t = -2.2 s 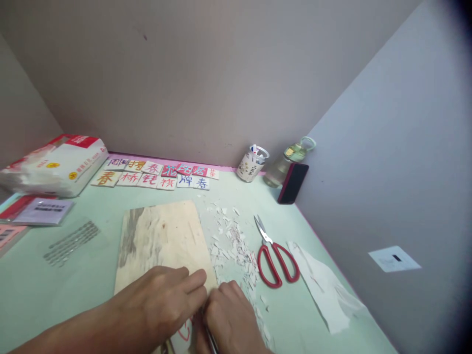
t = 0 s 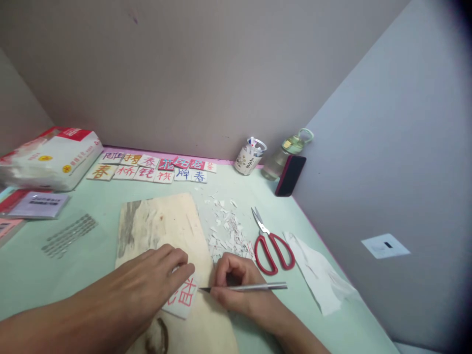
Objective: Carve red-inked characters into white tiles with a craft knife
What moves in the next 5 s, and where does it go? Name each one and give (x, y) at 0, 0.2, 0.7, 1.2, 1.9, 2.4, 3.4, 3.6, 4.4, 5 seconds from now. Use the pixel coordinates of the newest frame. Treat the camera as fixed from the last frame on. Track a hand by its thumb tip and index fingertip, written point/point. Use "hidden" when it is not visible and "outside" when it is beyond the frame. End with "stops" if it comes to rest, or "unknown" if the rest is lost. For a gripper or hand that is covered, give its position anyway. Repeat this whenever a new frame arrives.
silver craft knife: (245, 288) (242, 288) (241, 295) (242, 300) (251, 283) (248, 282) (251, 266) (253, 291) (240, 291) (240, 290)
white tile with red character 想: hidden (182, 296) (182, 297) (183, 298) (183, 295) (183, 292) (193, 285) (195, 287) stops
right hand: (210, 298)/(224, 290) (207, 298)/(221, 289) (204, 303)/(218, 297) (204, 300)/(220, 303) (213, 282)/(229, 285) (209, 282)/(221, 280) (224, 261)/(221, 271) (222, 276)/(222, 284) (216, 274)/(211, 285) (216, 274)/(211, 287)

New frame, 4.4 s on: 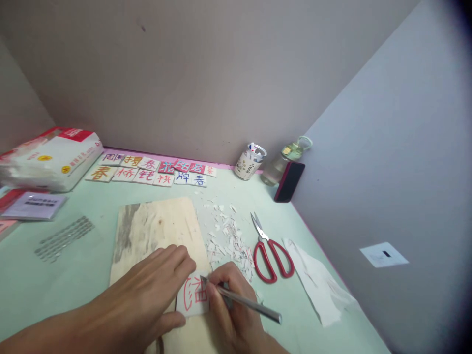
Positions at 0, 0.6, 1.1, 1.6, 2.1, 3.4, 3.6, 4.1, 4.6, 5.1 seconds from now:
silver craft knife: (240, 300) (240, 299) (238, 297) (239, 297) (240, 294) (238, 314) (238, 316) (238, 320) (239, 325) (244, 311)
white tile with red character 想: (193, 294) (194, 294) (193, 295) (194, 296) (196, 301) (199, 298) (199, 298) (199, 298) (199, 298) (202, 285)
left hand: (166, 310)/(191, 286) (165, 311)/(191, 285) (166, 309)/(191, 286) (166, 308)/(191, 286) (167, 316)/(197, 283) (174, 308)/(189, 292) (176, 307)/(190, 290) (175, 307)/(188, 291) (173, 308)/(187, 292) (172, 292)/(202, 272)
right hand: (215, 282)/(209, 293) (215, 281)/(210, 295) (213, 281)/(210, 297) (215, 283)/(212, 299) (212, 284)/(212, 300) (216, 294)/(213, 310) (215, 296)/(210, 309) (213, 301)/(209, 315) (210, 302)/(209, 316) (216, 293)/(216, 311)

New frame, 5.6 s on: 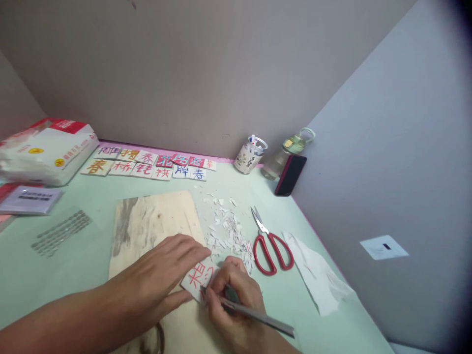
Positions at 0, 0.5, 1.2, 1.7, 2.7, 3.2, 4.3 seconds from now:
silver craft knife: (246, 311) (243, 326) (233, 337) (242, 330) (236, 335) (233, 338) (224, 339)
white tile with red character 想: (199, 278) (192, 286) stops
left hand: (178, 285)/(211, 262) (167, 297)/(202, 276) (171, 294)/(202, 275) (165, 291)/(203, 273) (168, 288)/(203, 271) (168, 290)/(201, 275) (171, 289)/(198, 280)
right hand: (214, 286)/(220, 302) (213, 291)/(220, 307) (206, 302)/(212, 319) (222, 290)/(226, 310) (212, 298)/(219, 316) (214, 297)/(217, 319) (208, 302)/(211, 323)

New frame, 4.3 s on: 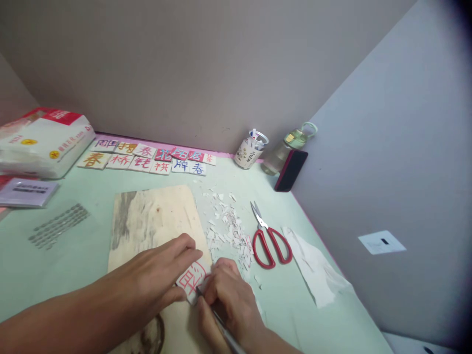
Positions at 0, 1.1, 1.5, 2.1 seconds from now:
silver craft knife: (223, 329) (225, 326) (226, 324) (238, 320)
left hand: (171, 282)/(197, 273) (186, 282)/(195, 295) (184, 271)/(183, 292) (176, 287)/(196, 268)
right hand: (208, 294)/(210, 315) (198, 301)/(198, 335) (209, 294)/(210, 312) (207, 290)/(212, 306)

